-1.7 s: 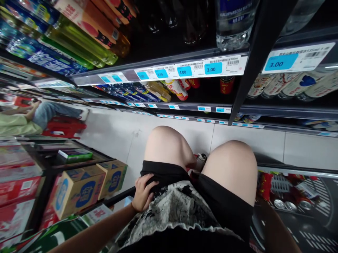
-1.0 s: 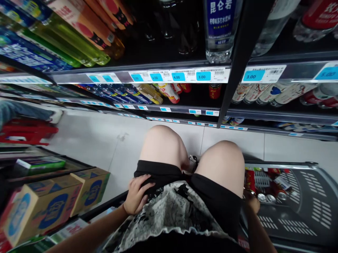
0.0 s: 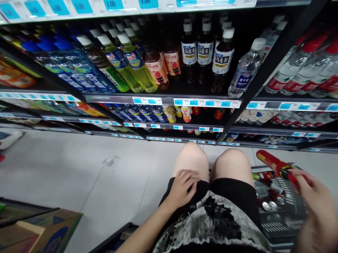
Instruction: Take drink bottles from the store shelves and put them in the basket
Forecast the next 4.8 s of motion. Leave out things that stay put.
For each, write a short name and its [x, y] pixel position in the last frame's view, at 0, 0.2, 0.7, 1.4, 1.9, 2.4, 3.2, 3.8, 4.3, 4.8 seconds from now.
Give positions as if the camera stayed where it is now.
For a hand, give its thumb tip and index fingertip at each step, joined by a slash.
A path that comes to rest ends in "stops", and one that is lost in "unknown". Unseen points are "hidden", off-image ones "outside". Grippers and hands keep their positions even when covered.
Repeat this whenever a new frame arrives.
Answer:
red drink bottle with yellow lettering: [276, 166] [262, 154] [204, 127] [214, 128] [209, 132] [209, 131] [203, 124] [201, 117] stops
left hand: [194, 184]/[200, 182] [221, 160]/[224, 144] [214, 137]/[207, 133] [220, 143]/[214, 136] [218, 137]/[211, 131] [214, 134]/[208, 133] [210, 127]/[203, 123] [206, 119]/[200, 111] [205, 121]/[201, 118] [211, 121]/[208, 115]
right hand: [293, 172]/[289, 171] [280, 171]/[276, 165] [227, 133]/[224, 133] [210, 149]/[213, 140] [215, 144]/[212, 143] [210, 147]/[212, 141] [206, 156]/[212, 141] [204, 153]/[207, 145] stops

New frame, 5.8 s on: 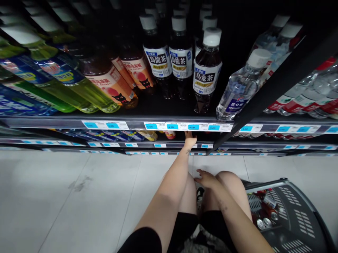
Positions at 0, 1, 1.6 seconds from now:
left hand: [195, 136]/[193, 126] [194, 137]/[195, 133] [191, 216]/[198, 196]
right hand: [195, 180]/[197, 170] [193, 180]/[193, 173] [196, 188]/[196, 180]

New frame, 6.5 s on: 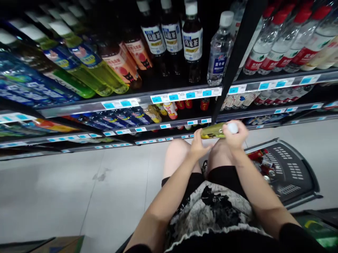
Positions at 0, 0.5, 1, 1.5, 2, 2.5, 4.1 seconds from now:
yellow-green drink bottle with white cap: [217, 131] [212, 137] [208, 130] [206, 131] [207, 129] [201, 132] hidden
left hand: [211, 143]/[203, 130] [210, 149]/[206, 139] [211, 142]/[208, 138] [212, 144]/[205, 136] [215, 146]/[205, 135] [198, 134]/[207, 139] unknown
right hand: [226, 126]/[230, 126] [213, 128]/[216, 129] [208, 133]/[208, 131] [206, 130]/[207, 133] [209, 125]/[207, 129] [217, 119]/[208, 128] [207, 123]/[207, 131]

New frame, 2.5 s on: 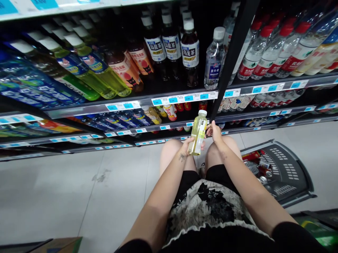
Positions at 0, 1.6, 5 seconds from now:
yellow-green drink bottle with white cap: [198, 134] hidden [159, 114]
right hand: [213, 121]/[206, 130] [204, 124]/[205, 132] [198, 126]/[202, 132]

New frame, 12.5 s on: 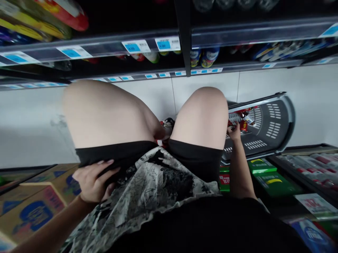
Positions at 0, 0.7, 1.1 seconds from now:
red can with yellow lettering: [235, 121] [274, 186] [220, 169]
left hand: [115, 182]/[116, 170] [107, 194]/[117, 180] [102, 195]/[108, 188]
right hand: [227, 126]/[236, 122] [295, 222]/outside [309, 170]/[233, 131]

